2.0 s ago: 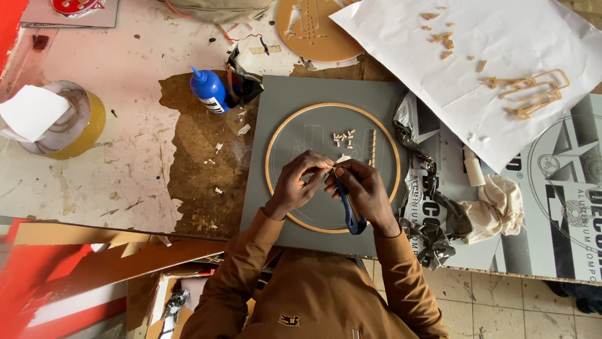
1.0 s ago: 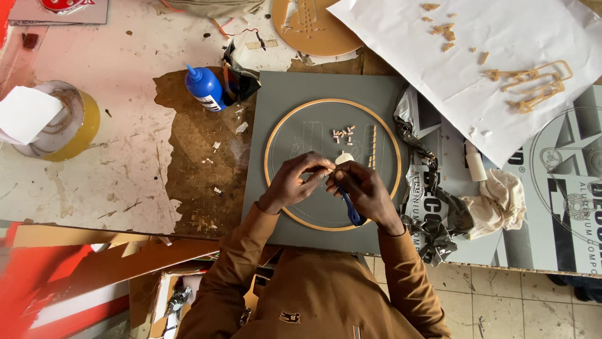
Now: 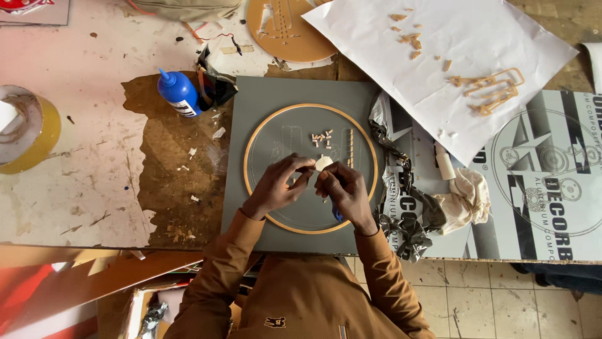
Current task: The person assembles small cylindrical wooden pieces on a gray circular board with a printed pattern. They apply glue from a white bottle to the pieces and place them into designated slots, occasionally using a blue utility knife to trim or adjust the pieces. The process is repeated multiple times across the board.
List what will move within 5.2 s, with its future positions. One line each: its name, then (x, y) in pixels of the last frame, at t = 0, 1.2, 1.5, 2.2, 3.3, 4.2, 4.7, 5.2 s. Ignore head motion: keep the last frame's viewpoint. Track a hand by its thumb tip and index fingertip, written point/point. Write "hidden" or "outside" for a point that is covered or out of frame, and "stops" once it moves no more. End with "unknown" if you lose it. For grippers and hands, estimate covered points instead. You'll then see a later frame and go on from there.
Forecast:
blue utility knife: (336, 209) (380, 171) stops
small white glue bottle: (324, 164) (324, 164) (324, 164) (324, 164) (325, 170) (369, 121) (349, 133) (333, 131)
tiny cylindrical wooden piece: (316, 169) (313, 178) (307, 177) (378, 181) (304, 181) (303, 169) (305, 162) (303, 160)
left hand: (309, 173)/(315, 164) (309, 177)/(313, 175) (303, 177)/(306, 175) (373, 179)/(377, 176) (302, 182)/(304, 177) (300, 170)/(303, 166) (303, 165)/(304, 162) (302, 162)/(302, 157)
right hand: (320, 171)/(316, 181) (386, 140)/(386, 134) (399, 148)/(391, 142) (399, 139)/(389, 141) (316, 173)/(322, 150) (356, 121)/(362, 104) (338, 141)/(340, 126) (327, 140)/(327, 125)

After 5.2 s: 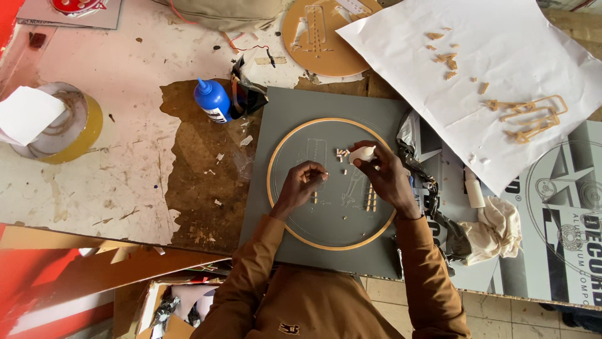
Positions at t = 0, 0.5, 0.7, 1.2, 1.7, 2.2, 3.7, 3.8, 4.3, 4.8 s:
small white glue bottle: (362, 154) (355, 155) (341, 169) (332, 181) (328, 191) (332, 191) (335, 178) stops
tiny cylindrical wooden piece: (326, 175) (324, 174) (322, 173) (318, 172) (315, 169) (320, 168) (313, 185) stops
left hand: (325, 177)/(325, 172) (323, 176)/(324, 172) (319, 175)/(322, 170) (317, 174)/(314, 168) (312, 168)/(312, 165) (318, 168)/(317, 159) (312, 186)/(314, 185) stops
right hand: (353, 159)/(354, 143) (348, 160)/(347, 145) (332, 178)/(334, 166) (319, 186)/(320, 174) (316, 197)/(318, 187) (320, 195)/(320, 184) (332, 176)/(337, 175) (331, 174)/(335, 175) (328, 178)/(336, 178) (328, 179)/(335, 180)

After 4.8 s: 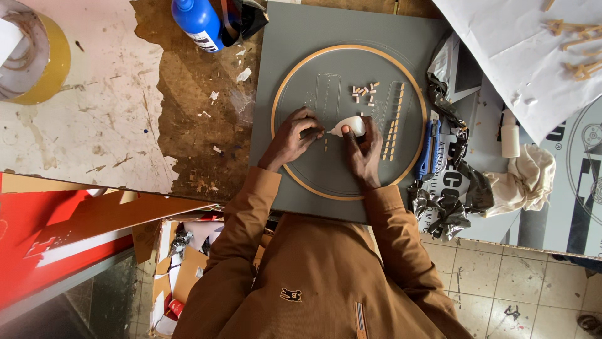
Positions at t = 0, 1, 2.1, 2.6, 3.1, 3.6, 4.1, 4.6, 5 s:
small white glue bottle: (349, 127) (348, 128) (356, 125) (369, 122) (374, 117) (357, 114) stops
tiny cylindrical wooden piece: (324, 132) (323, 133) (325, 130) (328, 130) (324, 122) (315, 101) (326, 115) (334, 129) (336, 131)
left hand: (322, 135)/(321, 134) (322, 132)/(321, 132) (320, 131)/(323, 132) (324, 129)/(323, 132) (323, 122)/(324, 123) (309, 102)/(313, 99) (318, 114)/(325, 116) (324, 127)/(328, 132) (331, 128)/(337, 128)
right hand: (342, 124)/(351, 125) (343, 125)/(351, 127) (357, 123)/(357, 120) (376, 118)/(368, 117) (379, 116)/(379, 112) (352, 121)/(363, 104) (358, 131)/(357, 125) (336, 133)/(336, 130) (339, 134)/(340, 134)

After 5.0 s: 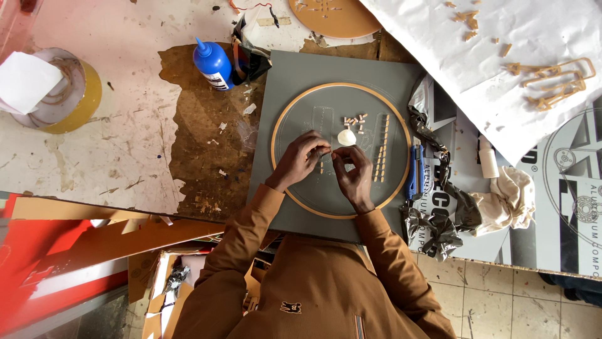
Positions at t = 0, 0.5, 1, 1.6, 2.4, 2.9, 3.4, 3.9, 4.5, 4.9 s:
left hand: (327, 149)/(332, 149) (329, 154)/(333, 150) (325, 158)/(328, 154) (322, 161)/(324, 158) (320, 159)/(320, 156) stops
right hand: (334, 154)/(335, 153) (335, 154)/(333, 154) (331, 159)/(328, 159) (328, 162)/(324, 161) (352, 157)/(350, 152) (331, 162)/(328, 160) (335, 158)/(332, 156) (334, 159)/(329, 159) (334, 157)/(332, 155) (334, 160)/(327, 159)

